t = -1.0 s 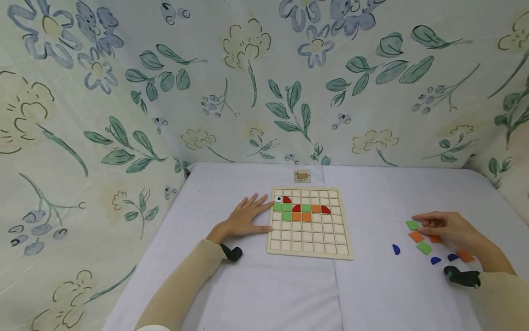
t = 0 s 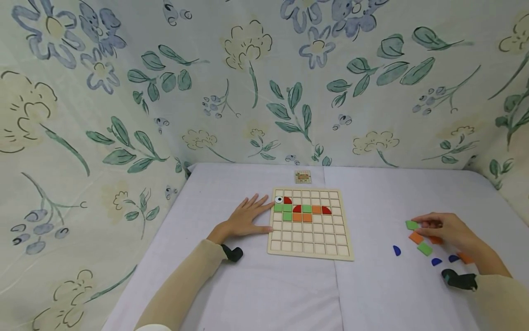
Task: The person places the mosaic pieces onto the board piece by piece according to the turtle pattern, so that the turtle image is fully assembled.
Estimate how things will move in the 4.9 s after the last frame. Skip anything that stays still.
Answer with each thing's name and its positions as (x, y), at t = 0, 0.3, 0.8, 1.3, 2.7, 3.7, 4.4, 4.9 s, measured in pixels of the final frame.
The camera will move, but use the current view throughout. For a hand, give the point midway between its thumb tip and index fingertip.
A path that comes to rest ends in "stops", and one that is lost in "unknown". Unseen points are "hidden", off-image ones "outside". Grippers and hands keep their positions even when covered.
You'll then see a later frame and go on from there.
green square tile: (412, 225) (412, 225) (408, 220) (385, 214) (319, 219) stops
right hand: (422, 227) (421, 228) (415, 222) (392, 216) (326, 220) (324, 219) (344, 214) (383, 220)

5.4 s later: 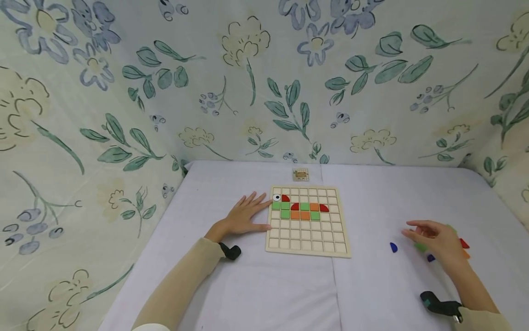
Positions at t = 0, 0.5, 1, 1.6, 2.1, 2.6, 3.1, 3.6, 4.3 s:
orange square tile: (412, 235) (412, 235) (413, 235) (411, 235) (409, 233) (388, 223) (356, 217) (335, 216) (325, 216)
right hand: (411, 229) (421, 236) (423, 238) (421, 239) (417, 235) (397, 226) (365, 220) (342, 218) (333, 216)

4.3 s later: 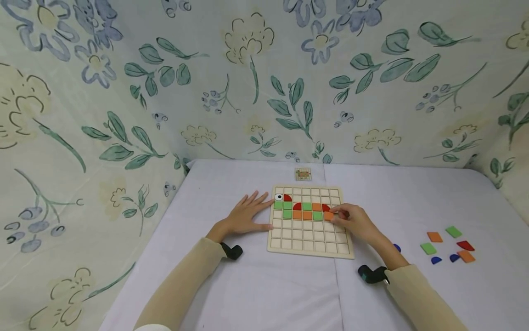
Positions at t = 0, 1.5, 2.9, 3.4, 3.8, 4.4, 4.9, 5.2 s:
blue semicircle tile: (398, 247) hidden (397, 247) (397, 247) (394, 246) (394, 246) (391, 240) (384, 230)
right hand: (336, 216) (347, 215) (404, 249) (404, 252) (404, 251) (404, 250) (399, 243) (392, 234)

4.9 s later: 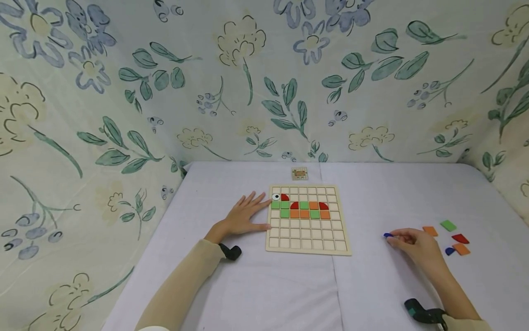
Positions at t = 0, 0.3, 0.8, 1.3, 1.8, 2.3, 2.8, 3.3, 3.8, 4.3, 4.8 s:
blue semicircle tile: (388, 235) (380, 226) (355, 212) (340, 211) (336, 213) stops
right hand: (395, 239) (388, 230) (363, 216) (347, 214) (342, 215) (341, 216) (342, 215) (369, 212) (417, 215) (456, 224) (473, 233)

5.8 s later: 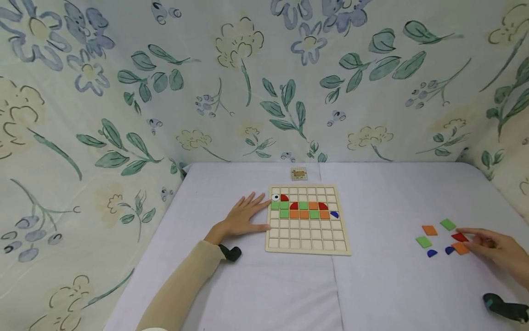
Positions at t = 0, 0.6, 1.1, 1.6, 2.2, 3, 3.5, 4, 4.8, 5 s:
red quarter-circle tile: (460, 237) (459, 237) (459, 237) (456, 230) (432, 221) (393, 217) (364, 215) (335, 214) (299, 216) (292, 218)
right hand: (463, 237) (472, 237) (473, 238) (467, 232) (441, 225) (402, 221) (371, 218) (343, 217) (304, 219) (297, 220)

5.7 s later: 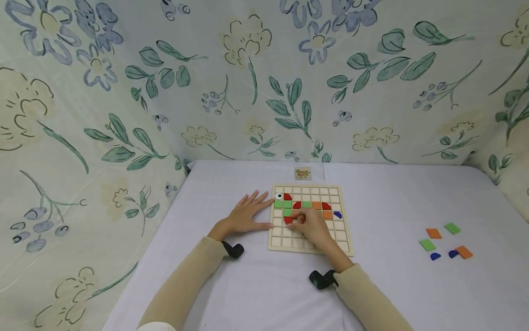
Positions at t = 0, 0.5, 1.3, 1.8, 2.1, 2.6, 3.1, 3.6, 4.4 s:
right hand: (293, 222) (292, 223) (292, 223) (295, 223) (295, 224) (299, 220) (324, 214) (367, 216) (428, 225)

